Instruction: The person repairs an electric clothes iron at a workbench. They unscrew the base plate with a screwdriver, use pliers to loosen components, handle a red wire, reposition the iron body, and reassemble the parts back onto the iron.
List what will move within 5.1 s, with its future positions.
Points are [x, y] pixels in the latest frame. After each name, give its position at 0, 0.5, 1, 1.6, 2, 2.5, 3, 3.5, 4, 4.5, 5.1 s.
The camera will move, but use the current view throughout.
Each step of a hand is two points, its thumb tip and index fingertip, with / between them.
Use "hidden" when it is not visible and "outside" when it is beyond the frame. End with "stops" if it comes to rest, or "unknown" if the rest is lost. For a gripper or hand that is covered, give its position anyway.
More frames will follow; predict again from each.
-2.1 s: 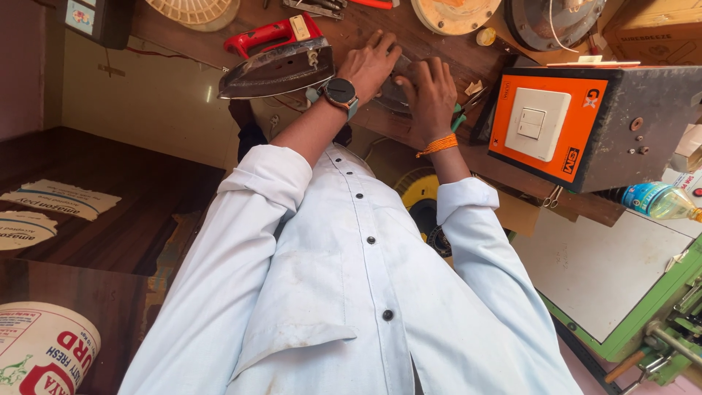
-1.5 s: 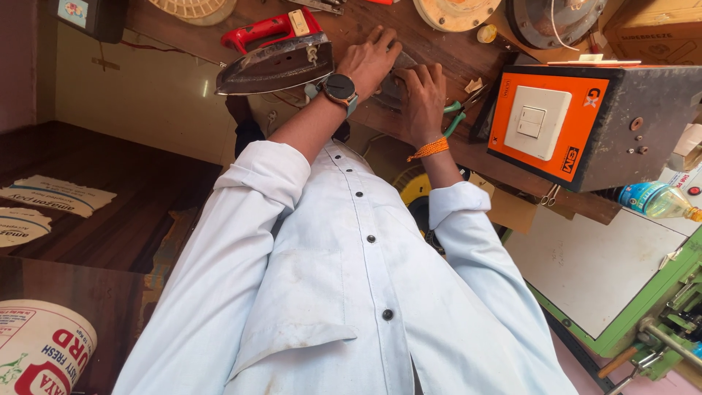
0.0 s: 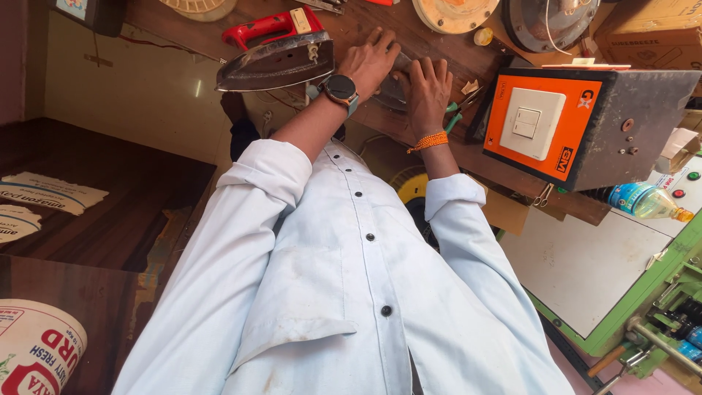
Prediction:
right hand: [396, 75]/[410, 75] [399, 81]/[401, 74] [394, 79]/[397, 69] [394, 80]/[397, 72] [398, 81]/[401, 75] [424, 70]/[427, 63] [409, 74]/[411, 63] [402, 77]/[404, 74] stops

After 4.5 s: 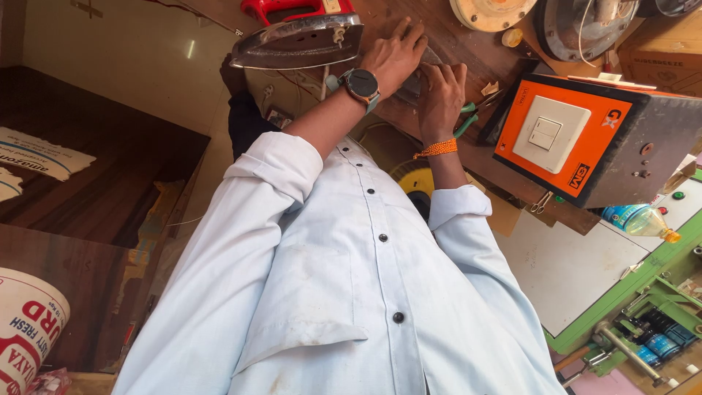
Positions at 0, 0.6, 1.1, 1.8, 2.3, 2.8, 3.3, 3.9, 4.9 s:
left hand: [401, 59]/[424, 30] [398, 64]/[426, 30] [398, 62]/[426, 28] [395, 67]/[425, 30] [393, 77]/[422, 35] [387, 79]/[418, 37] [386, 81]/[417, 36] [385, 83]/[415, 36] [378, 77]/[409, 33]
right hand: [423, 72]/[422, 65] [421, 72]/[423, 67] [421, 72]/[424, 67] [424, 74]/[425, 64] [409, 76]/[424, 72] [411, 76]/[419, 67] [406, 73]/[419, 62] [408, 74]/[415, 63] [396, 63]/[402, 54]

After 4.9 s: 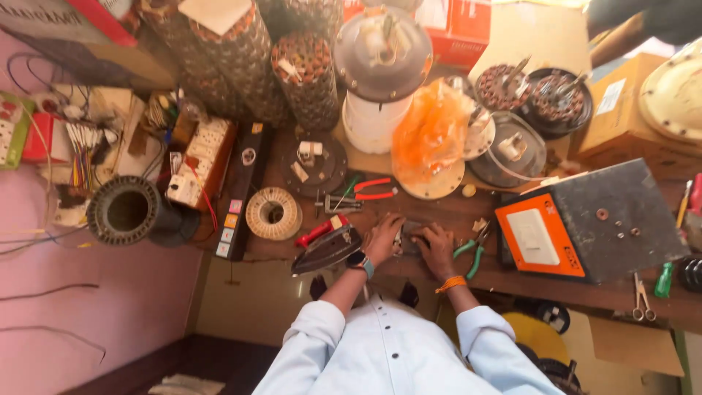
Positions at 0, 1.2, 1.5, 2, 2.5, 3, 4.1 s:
green-handled pliers: [475, 248] [475, 248] [475, 248] [475, 248] [475, 248] [475, 248] [464, 258]
right hand: [410, 236]/[411, 229] [403, 233]/[410, 228] [404, 232]/[410, 225] [407, 233]/[407, 226] [410, 239]/[410, 228] [409, 239]/[417, 233] [462, 259]/[463, 254]

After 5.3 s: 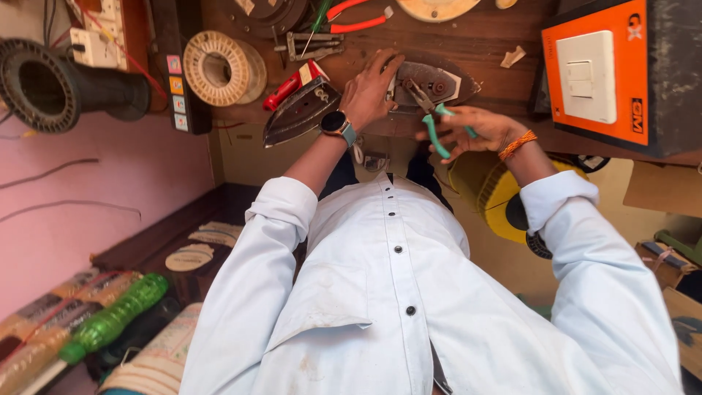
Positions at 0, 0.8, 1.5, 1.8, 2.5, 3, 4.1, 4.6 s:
green-handled pliers: [434, 114] [423, 121] [418, 124] [431, 132] [454, 128] [463, 123] [466, 119] [432, 141]
right hand: [445, 118]/[421, 116] [429, 130]/[410, 122] [430, 113]/[407, 135] [438, 134]/[420, 138] [464, 125]/[436, 130] [468, 115]/[444, 127] [467, 101]/[445, 136] [443, 127]/[419, 147]

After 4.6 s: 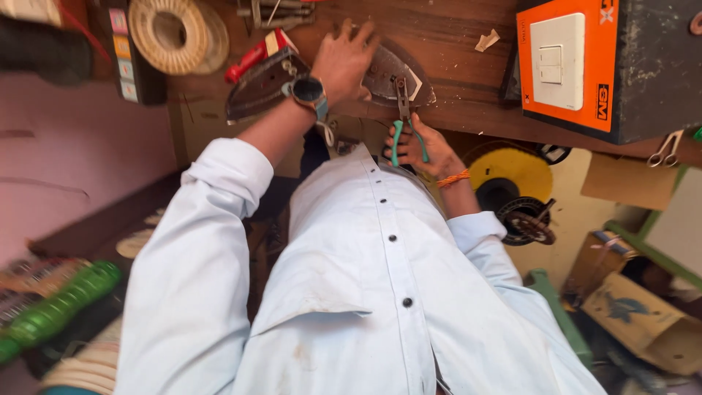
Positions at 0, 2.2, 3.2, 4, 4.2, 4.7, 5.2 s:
green-handled pliers: [404, 122] [404, 119] [410, 117] [393, 108] [396, 103] [396, 102] [381, 103]
left hand: [362, 95]/[377, 33] [381, 94]/[389, 37] unknown
right hand: [415, 108]/[391, 129] [419, 106]/[395, 132] [423, 98]/[405, 127] [401, 127]/[380, 113] [404, 119]/[382, 111] [400, 90]/[386, 118] [388, 96]/[371, 118]

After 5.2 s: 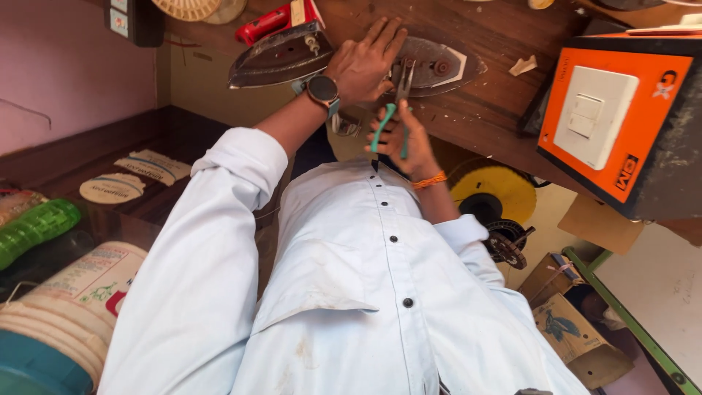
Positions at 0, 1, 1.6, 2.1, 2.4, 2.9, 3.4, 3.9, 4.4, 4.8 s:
green-handled pliers: [397, 108] [406, 107] [429, 103] [408, 110] [403, 107] [500, 106] [486, 74] stops
red wire: hidden hidden hidden hidden hidden hidden hidden [120, 4] [209, 96] [217, 142]
left hand: [387, 84]/[402, 26] [394, 82]/[406, 25] [398, 81]/[412, 23] [398, 79]/[410, 21] [400, 74]/[414, 14] [312, 130]/[311, 120] [185, 42]/[170, 25] [134, 47]/[144, 47] [126, 43]/[134, 45] [68, 36]/[73, 34]
right hand: [405, 98]/[381, 117] [424, 93]/[401, 118] [435, 96]/[429, 117] [410, 104]/[403, 118] [409, 97]/[393, 107] [514, 99]/[536, 79] [422, 181]/[418, 176] [369, 179]/[369, 171] [349, 140]/[341, 135] [426, 248]/[428, 234]

